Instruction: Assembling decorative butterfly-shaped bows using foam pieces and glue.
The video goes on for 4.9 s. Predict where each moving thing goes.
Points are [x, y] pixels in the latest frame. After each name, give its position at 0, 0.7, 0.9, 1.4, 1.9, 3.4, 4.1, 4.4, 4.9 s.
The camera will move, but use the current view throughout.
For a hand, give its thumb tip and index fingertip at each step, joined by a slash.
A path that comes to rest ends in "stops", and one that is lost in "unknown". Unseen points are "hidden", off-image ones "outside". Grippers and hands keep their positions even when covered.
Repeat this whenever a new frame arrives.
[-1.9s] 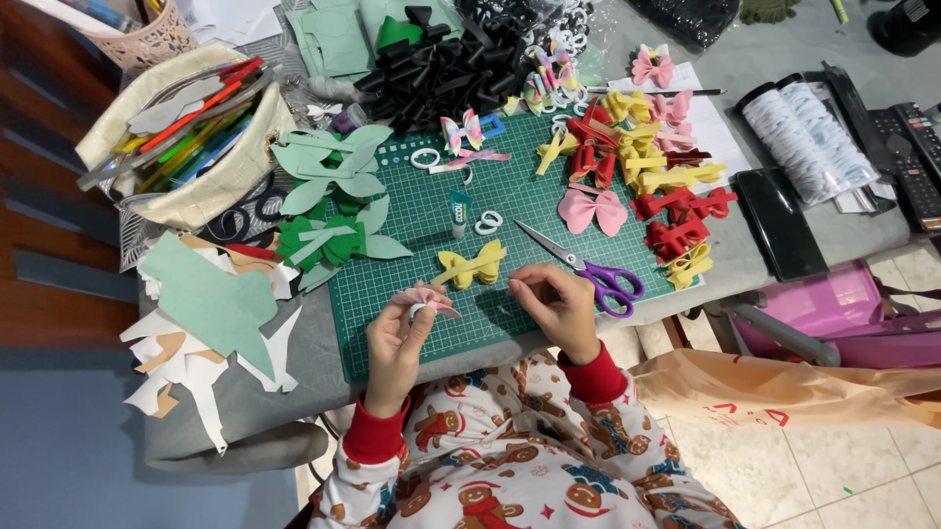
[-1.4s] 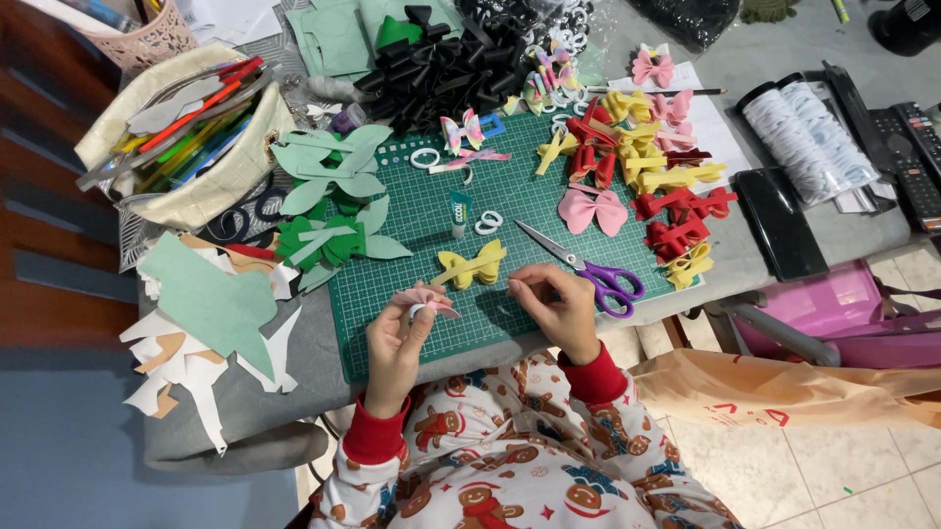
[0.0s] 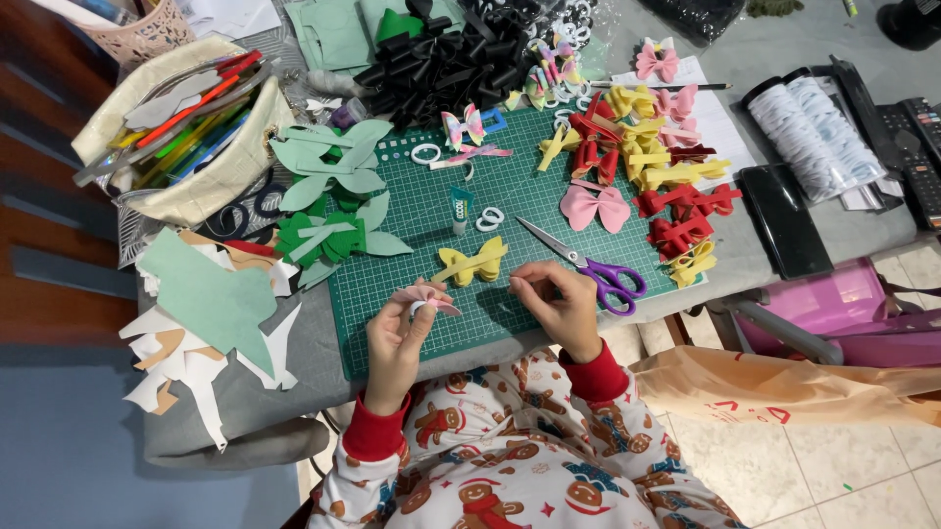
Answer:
pink foam butterfly bow with white hair tie: [429, 300] [429, 301] [429, 301] [429, 301] [428, 301] [482, 285] stops
left hand: [430, 306]/[438, 301] [430, 307]/[438, 302] [431, 306]/[440, 302] [430, 307]/[439, 303] [431, 308]/[439, 303] [484, 290]/[491, 289] [494, 296]/[500, 281] [494, 294]/[502, 283] [471, 295]/[475, 274]
right hand: [517, 282]/[516, 274] [515, 282]/[516, 274] [515, 283]/[516, 275] [516, 282]/[516, 276] [515, 282]/[516, 276] [514, 321]/[515, 281] [512, 297]/[528, 288] [509, 295]/[525, 292] [521, 292]/[528, 291]

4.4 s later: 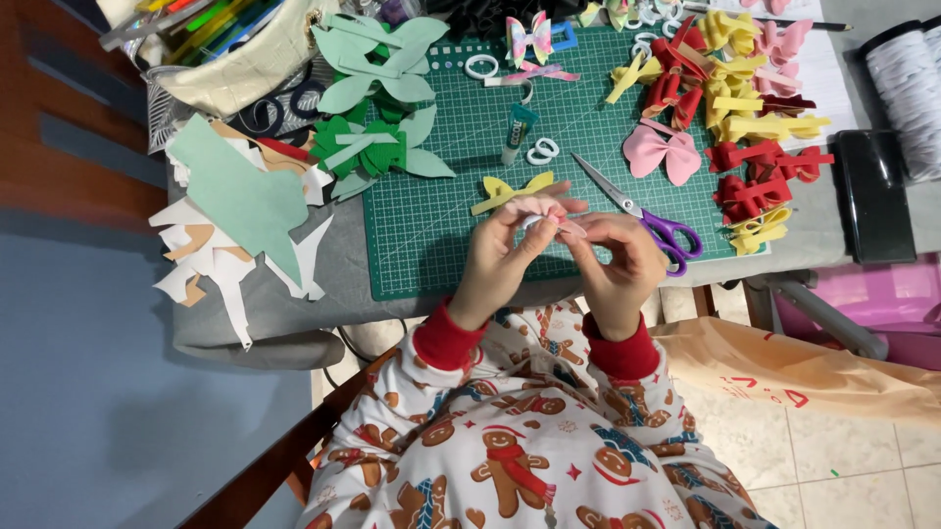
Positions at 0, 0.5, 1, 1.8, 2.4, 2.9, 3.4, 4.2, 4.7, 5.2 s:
pink foam butterfly bow with white hair tie: [547, 213] [544, 215] [538, 219] [780, 22] [756, 9] hidden hidden hidden hidden hidden
flat yellow foam butterfly cutout: [516, 190] [516, 190] [516, 190] [516, 190] [516, 190] [516, 190] [516, 190] [525, 220] [527, 261] [526, 243]
thin yellow foam strip: [509, 197] [509, 197] [509, 197] [509, 197] [509, 197] [509, 197] [518, 206] [428, 224] stops
left hand: [553, 227]/[564, 215] [525, 223]/[530, 200] [543, 234]/[541, 202] [495, 270]/[495, 243] [472, 283]/[477, 270] [484, 240]/[478, 209] [516, 214]/[508, 196] [521, 251]/[512, 207] [536, 276]/[519, 232] [511, 184]/[476, 135]
right hand: [566, 230]/[587, 230] [580, 228]/[591, 228] [565, 241]/[576, 221] [821, 32]/[823, 31] [776, 9]/outside [748, 72]/[750, 59] [564, 202]/[568, 183] [536, 245]/[543, 216] [547, 263]/[548, 234] [546, 174]/[567, 142]

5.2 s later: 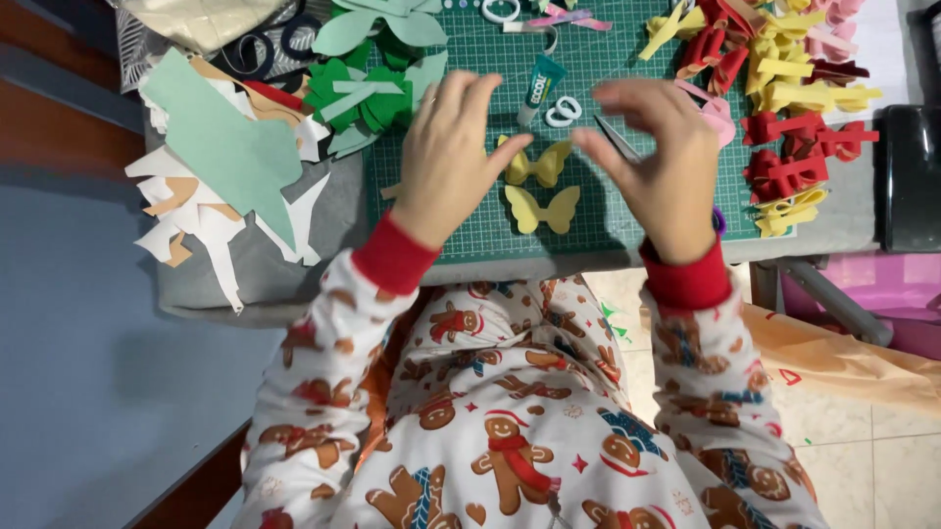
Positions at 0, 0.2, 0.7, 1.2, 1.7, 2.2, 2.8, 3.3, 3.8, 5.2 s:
teal glue tube: [541, 85] [544, 82] [672, 144] [637, 180] [595, 189] [578, 185] [577, 183] [580, 184] [562, 201] [563, 80]
left hand: [526, 143]/[492, 81] [537, 124]/[517, 90] [533, 179]/[511, 119] [535, 295]/[531, 247] [572, 301]/[546, 218] [573, 298]/[547, 218] [573, 297]/[548, 218] [574, 297]/[549, 219] [564, 304]/[552, 223] [527, 234]/[524, 203]
right hand: [572, 138]/[601, 102] [541, 82]/[559, 56] [713, 140]/[699, 140] [673, 174]/[656, 156] [618, 186]/[615, 183] [592, 184]/[593, 186] [590, 184]/[593, 185] [594, 187]/[599, 187] [572, 205]/[584, 204] [587, 103]/[596, 89]

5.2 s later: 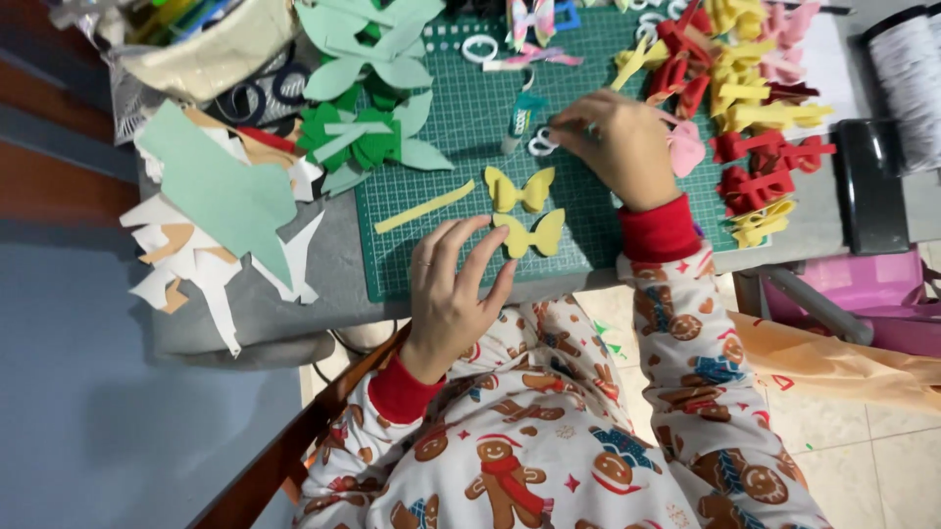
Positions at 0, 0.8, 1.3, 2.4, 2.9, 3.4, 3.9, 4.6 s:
flat yellow foam butterfly cutout: [529, 235] [509, 237] [519, 225] stops
white elastic hair tie: [547, 137] [517, 234] [511, 238] [509, 237] [508, 247] [499, 251] [507, 252] [517, 240]
left hand: [508, 260]/[503, 231] [528, 249]/[517, 215] [507, 244]/[505, 226] [497, 242]/[493, 223] [493, 247]/[488, 229] [493, 252]/[484, 234] [504, 254]/[498, 240] [508, 241]/[509, 224]
right hand: [557, 133]/[563, 120] [539, 239]/[546, 224] [520, 253]/[532, 242] [515, 247]/[533, 238] [512, 251]/[522, 228] [507, 255]/[519, 239] [511, 258]/[522, 238] [524, 244]/[530, 228]

